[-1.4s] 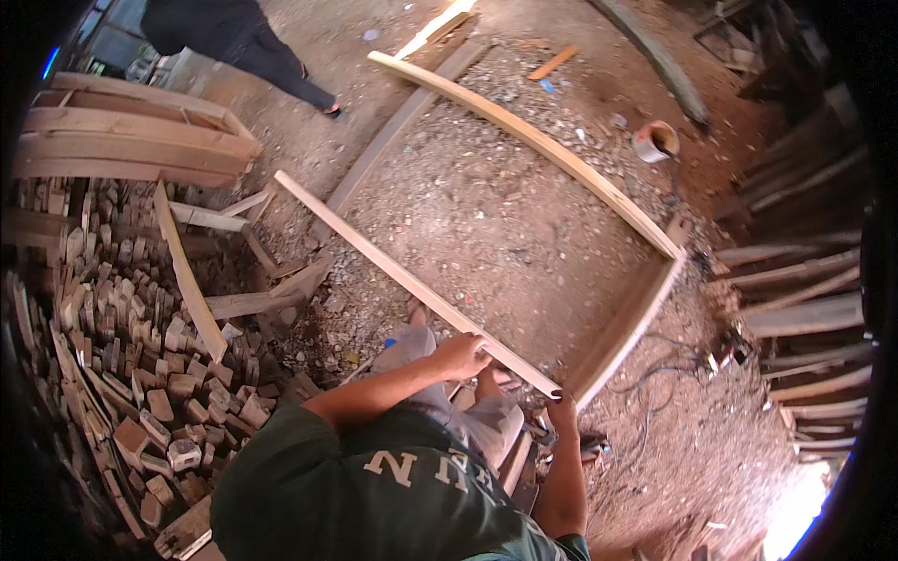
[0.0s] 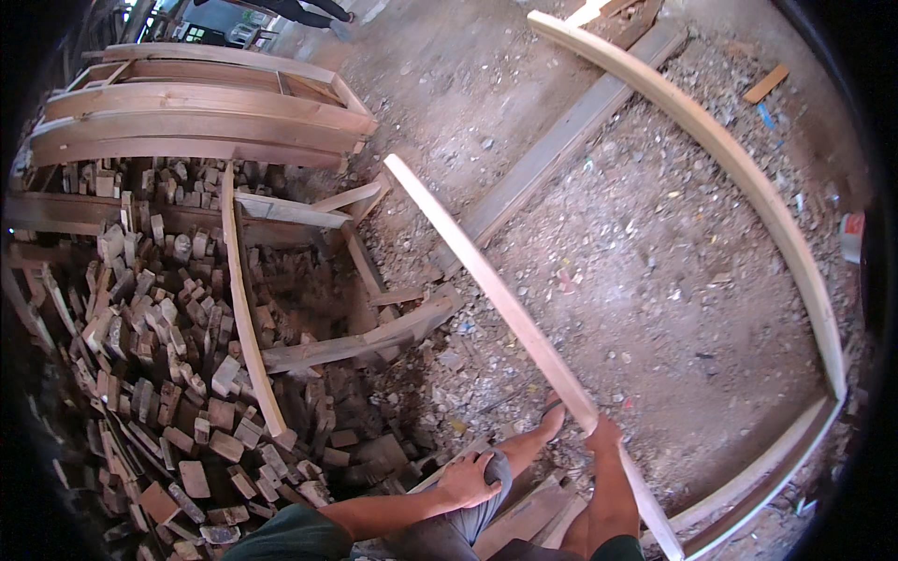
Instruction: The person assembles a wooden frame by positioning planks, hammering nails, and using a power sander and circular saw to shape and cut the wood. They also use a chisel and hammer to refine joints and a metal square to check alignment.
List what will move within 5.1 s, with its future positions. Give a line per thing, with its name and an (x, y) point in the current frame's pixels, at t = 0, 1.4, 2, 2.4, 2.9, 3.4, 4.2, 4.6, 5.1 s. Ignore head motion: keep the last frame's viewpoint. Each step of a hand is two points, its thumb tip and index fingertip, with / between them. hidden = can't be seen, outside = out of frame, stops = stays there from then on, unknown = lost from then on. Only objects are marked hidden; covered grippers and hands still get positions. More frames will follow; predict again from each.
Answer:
U-shaped wooden door frame: (758, 484) (665, 285) (682, 146) (687, 118) (646, 85) (624, 56) (726, 70) (802, 115) hidden
left hand: (500, 485)/(487, 453) (611, 80)/(651, 145) (729, 22)/(744, 82) (748, 8)/(768, 61) (758, 15)/(776, 55) unknown

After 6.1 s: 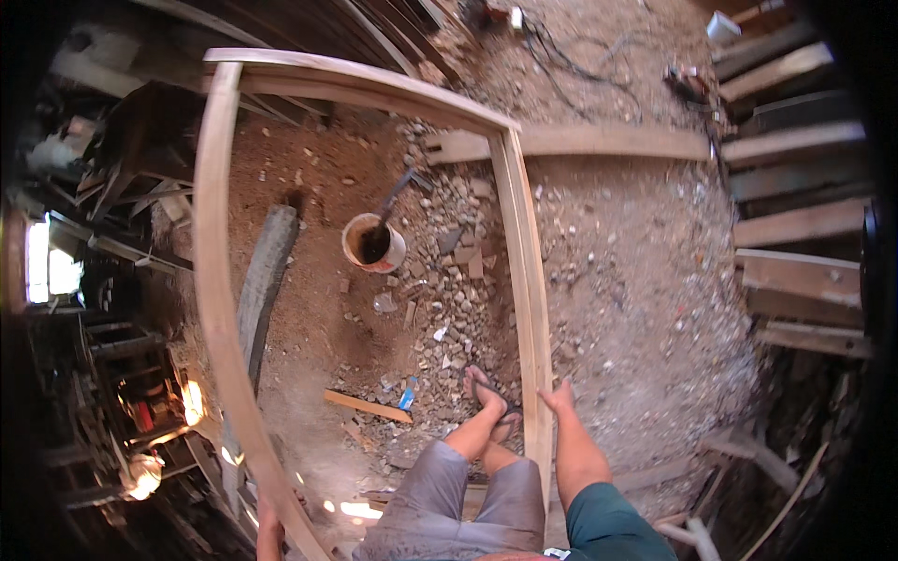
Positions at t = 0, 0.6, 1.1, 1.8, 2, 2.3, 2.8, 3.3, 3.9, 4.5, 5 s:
U-shaped wooden door frame: (372, 87) (370, 89) (505, 101) (564, 140) (437, 286) (575, 130) stops
left hand: (263, 484)/(290, 487) (293, 475)/(315, 477) (349, 419)/(368, 422) (450, 383)/(457, 387) (434, 388)/(441, 392) (490, 405)/(483, 412) (560, 366)/(548, 365) (668, 399)/(650, 387) (634, 343)/(626, 343) (694, 290)/(685, 302) (726, 271)/(712, 299)
right hand: (530, 390)/(560, 377) (528, 365)/(543, 363) (649, 363)/(663, 362) (690, 345)/(702, 342) (684, 340)/(700, 336) (669, 398)/(682, 397) (695, 383)/(693, 383) (736, 335)/(734, 338) (704, 259)/(700, 264) (705, 201)/(707, 204) (705, 181)/(710, 178)

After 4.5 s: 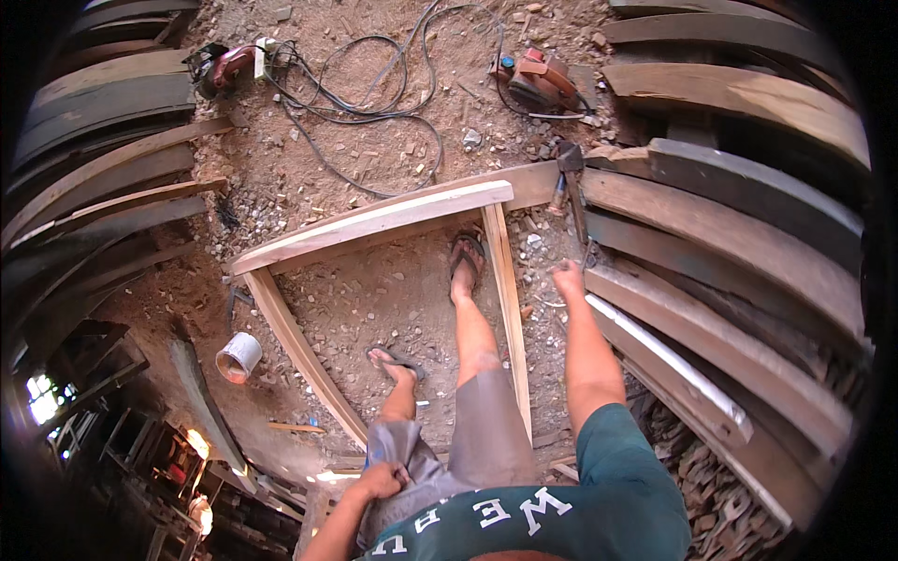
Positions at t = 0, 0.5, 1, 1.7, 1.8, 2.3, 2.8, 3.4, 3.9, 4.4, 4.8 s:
wooden-handled hatchet: (574, 189) (572, 173) (570, 166) (310, 164) (308, 165) (308, 166) (314, 178) (274, 282) (234, 313) (236, 320) (236, 320)
left hand: (405, 480)/(402, 480) (426, 485)/(414, 493) (401, 437)/(393, 444) (263, 264)/(251, 292) (267, 260)/(256, 291) (277, 263)/(263, 293) (267, 260)/(260, 287) (315, 372)/(315, 368) (315, 364)/(314, 361) (323, 355)/(322, 355) (369, 354)/(361, 346)
right hand: (550, 268)/(558, 264) (574, 212)/(585, 202) (579, 191)/(590, 193) (328, 176)/(339, 168) (325, 174)/(335, 168) (327, 174)/(337, 168) (317, 188)/(326, 184) (279, 300)/(285, 288) (255, 348)/(251, 333) (388, 256)/(391, 248) (578, 284)/(579, 282)

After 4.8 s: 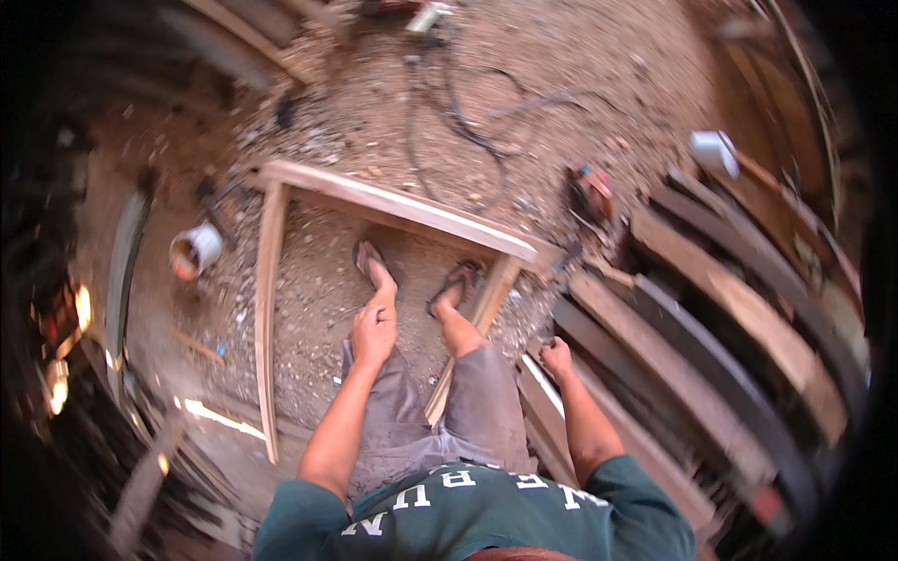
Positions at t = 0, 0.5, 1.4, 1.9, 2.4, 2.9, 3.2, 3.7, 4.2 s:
red electric planer with blue knob: (591, 196) (591, 196) (583, 192) (594, 285) (622, 306) (588, 254) (551, 264) (532, 253) (486, 236)
long black power cord: (470, 126) (470, 126) (470, 126) (470, 126) (484, 144) (496, 143) (490, 144) (488, 147) (479, 138)
left hand: (385, 321)/(377, 311) (395, 356)/(393, 346) (466, 394)/(454, 382) (534, 316)/(526, 314) (567, 296)/(569, 288) (554, 339)/(560, 319) (539, 358)/(542, 338) (536, 355)/(536, 335) (526, 330)/(521, 311)
right hand: (541, 343)/(541, 342) (523, 400)/(525, 399) (597, 209)/(606, 197) (608, 291)/(606, 290) (633, 320)/(637, 309) (592, 274)/(593, 264) (564, 285)/(565, 279) (546, 271)/(546, 266) (505, 254)/(503, 248)

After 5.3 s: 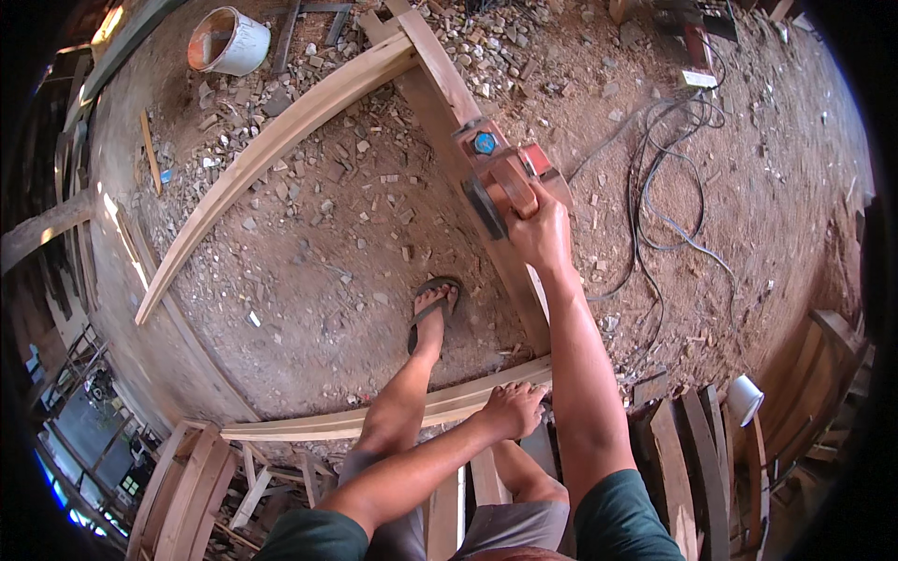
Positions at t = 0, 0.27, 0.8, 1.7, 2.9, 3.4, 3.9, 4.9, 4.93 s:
red electric planer with blue knob: (508, 174) (478, 114) (411, 27) (680, 401) (581, 399) (577, 376) (565, 328) (485, 134) (482, 127)
long black power cord: (645, 210) (645, 181) (639, 156) (642, 246) (646, 274) (644, 263) (642, 246) (643, 185) (642, 182)
left hand: (537, 414)/(541, 389) (537, 394)/(537, 369) (529, 355)/(525, 326) (546, 497)/(565, 468) (510, 482)/(521, 462) (521, 477)/(535, 456) (531, 465)/(544, 444) (557, 420)/(565, 393) (556, 418)/(565, 391)
right hand: (510, 207)/(516, 189) (481, 135)/(489, 128) (407, 30)/(421, 22) (682, 429)/(692, 420) (581, 426)/(585, 424) (579, 406)/(584, 400) (570, 360)/(574, 352) (489, 162)/(498, 148) (482, 151)/(493, 140)

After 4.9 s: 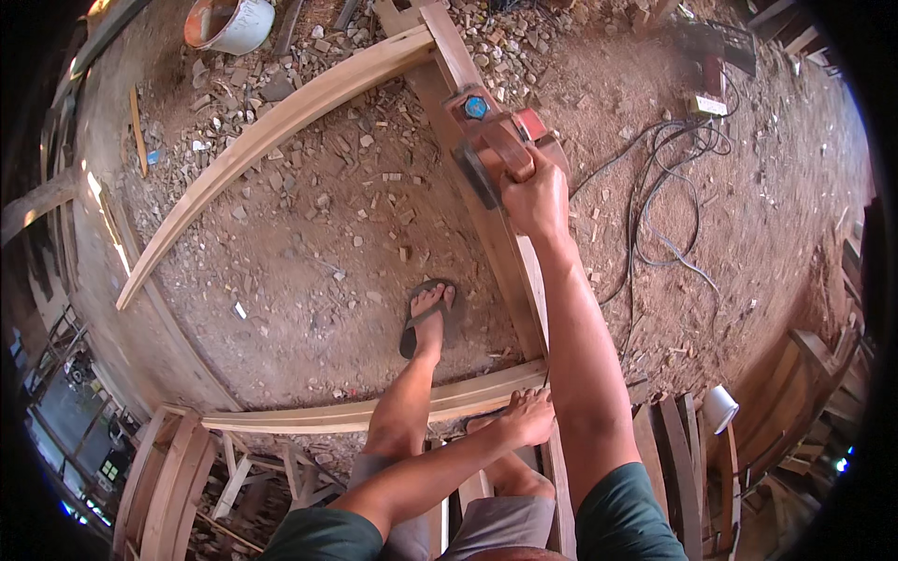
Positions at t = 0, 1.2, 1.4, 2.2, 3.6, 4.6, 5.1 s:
red electric planer with blue knob: (501, 140) (447, 30) (503, 113) (439, 37) (624, 435) (622, 449) (563, 417)
long black power cord: (645, 203) (649, 172) (644, 184) (646, 176) (594, 283) (653, 367) (631, 372)
left hand: (546, 424)/(555, 397) (527, 375)/(528, 347) (537, 385)/(539, 357) (538, 372)/(538, 342) (495, 483)/(507, 464) (627, 389)/(626, 369) (582, 425)/(585, 405)
right hand: (500, 166)/(511, 153) (446, 38)/(458, 25) (515, 143)/(521, 132) (448, 47)/(458, 35) (608, 458)/(619, 450) (614, 460)/(624, 454) (557, 445)/(562, 442)

